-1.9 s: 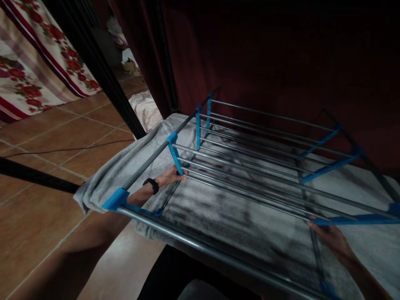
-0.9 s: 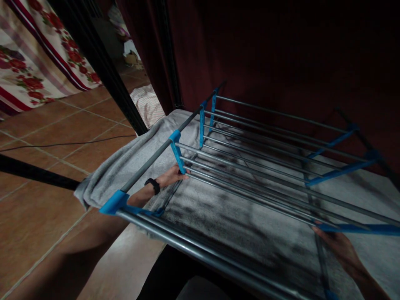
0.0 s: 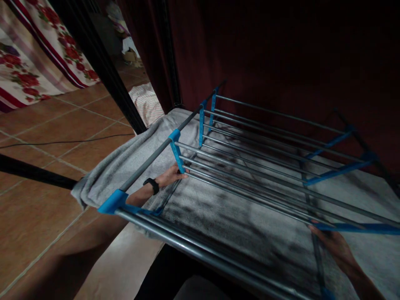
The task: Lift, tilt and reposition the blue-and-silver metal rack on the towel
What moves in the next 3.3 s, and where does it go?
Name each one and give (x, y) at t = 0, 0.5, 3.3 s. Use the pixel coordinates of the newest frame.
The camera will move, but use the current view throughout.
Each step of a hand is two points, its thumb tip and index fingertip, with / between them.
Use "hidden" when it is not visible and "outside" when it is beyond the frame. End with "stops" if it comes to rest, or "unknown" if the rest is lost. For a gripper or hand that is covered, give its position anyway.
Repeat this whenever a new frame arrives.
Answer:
blue-and-silver metal rack: (250, 178) (241, 174) (244, 175)

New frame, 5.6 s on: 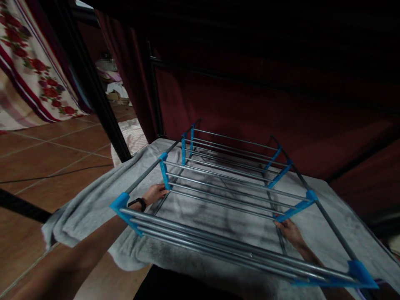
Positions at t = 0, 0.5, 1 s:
blue-and-silver metal rack: (225, 192) (225, 198) (229, 204)
left hand: (171, 193)/(170, 193) (145, 212)/(148, 210) (146, 241)/(147, 233)

